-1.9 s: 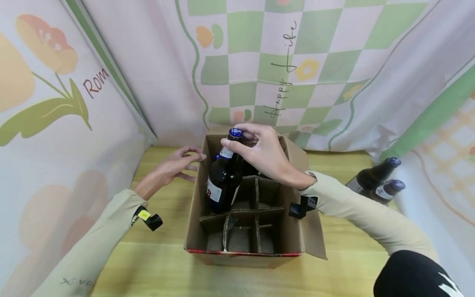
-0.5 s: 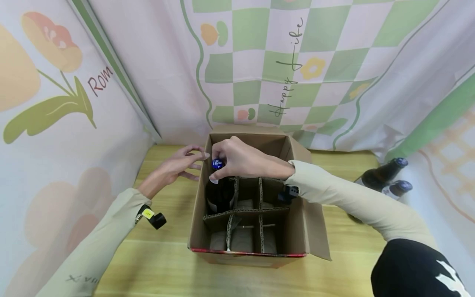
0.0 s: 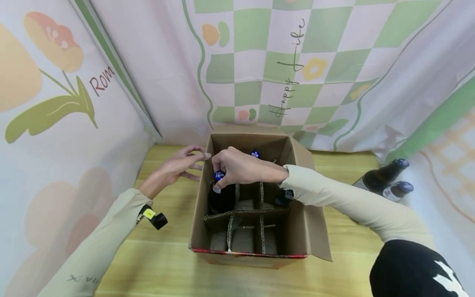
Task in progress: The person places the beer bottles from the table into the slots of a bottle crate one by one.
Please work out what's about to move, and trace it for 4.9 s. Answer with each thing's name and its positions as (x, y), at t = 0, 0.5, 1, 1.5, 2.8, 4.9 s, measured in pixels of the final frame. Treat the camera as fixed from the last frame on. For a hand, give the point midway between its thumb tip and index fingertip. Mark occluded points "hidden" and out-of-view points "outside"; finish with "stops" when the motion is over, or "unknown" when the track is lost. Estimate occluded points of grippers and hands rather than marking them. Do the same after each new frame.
brown beer bottle with blue cap: (389, 196) (389, 196) (389, 196) (389, 196) (389, 196) (357, 196)
right hand: (226, 182) (229, 183) (236, 162) (249, 154) (304, 141) (382, 184)

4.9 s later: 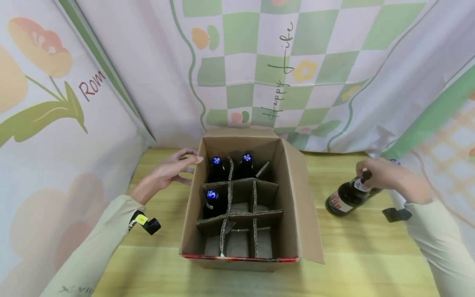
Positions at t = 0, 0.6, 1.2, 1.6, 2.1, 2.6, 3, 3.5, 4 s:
brown beer bottle with blue cap: (349, 196) (324, 169) (322, 166) (321, 166) (321, 166) (324, 170) (330, 166) (334, 159) (341, 146)
right hand: (373, 183) (343, 151) (338, 148) (338, 148) (338, 148) (349, 143) (357, 135) (359, 127) (371, 112)

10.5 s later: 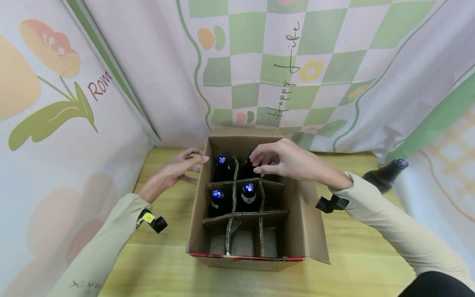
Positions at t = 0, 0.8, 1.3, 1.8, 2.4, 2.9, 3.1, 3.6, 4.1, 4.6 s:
brown beer bottle with blue cap: (381, 178) (381, 178) (381, 178) (381, 178) (381, 178) (375, 180) (373, 180) (351, 164) stops
right hand: (263, 168) (285, 148) (310, 136) (336, 127) (379, 145) unknown

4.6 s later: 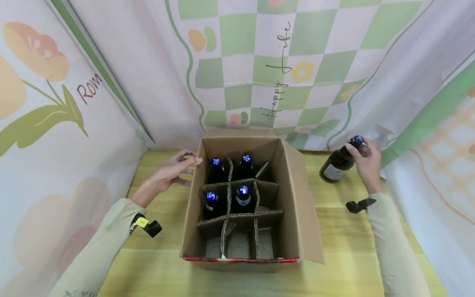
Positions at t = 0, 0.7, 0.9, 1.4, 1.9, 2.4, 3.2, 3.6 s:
brown beer bottle with blue cap: (341, 162) (329, 170) (330, 165) (332, 159) (329, 148) (318, 124) (276, 132) (269, 140)
right hand: (360, 141) (357, 145) (359, 138) (359, 125) (363, 109) (372, 84) (336, 85) (313, 97)

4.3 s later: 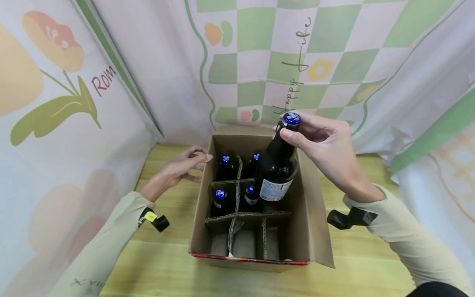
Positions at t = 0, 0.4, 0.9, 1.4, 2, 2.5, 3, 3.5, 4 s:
brown beer bottle with blue cap: (278, 165) (271, 171) (263, 189) (254, 203) (256, 217) (257, 221) (252, 220) (250, 227) (250, 229)
right hand: (291, 125) (284, 131) (272, 149) (263, 171) (261, 188) (262, 194) (259, 197) (254, 207) (253, 208)

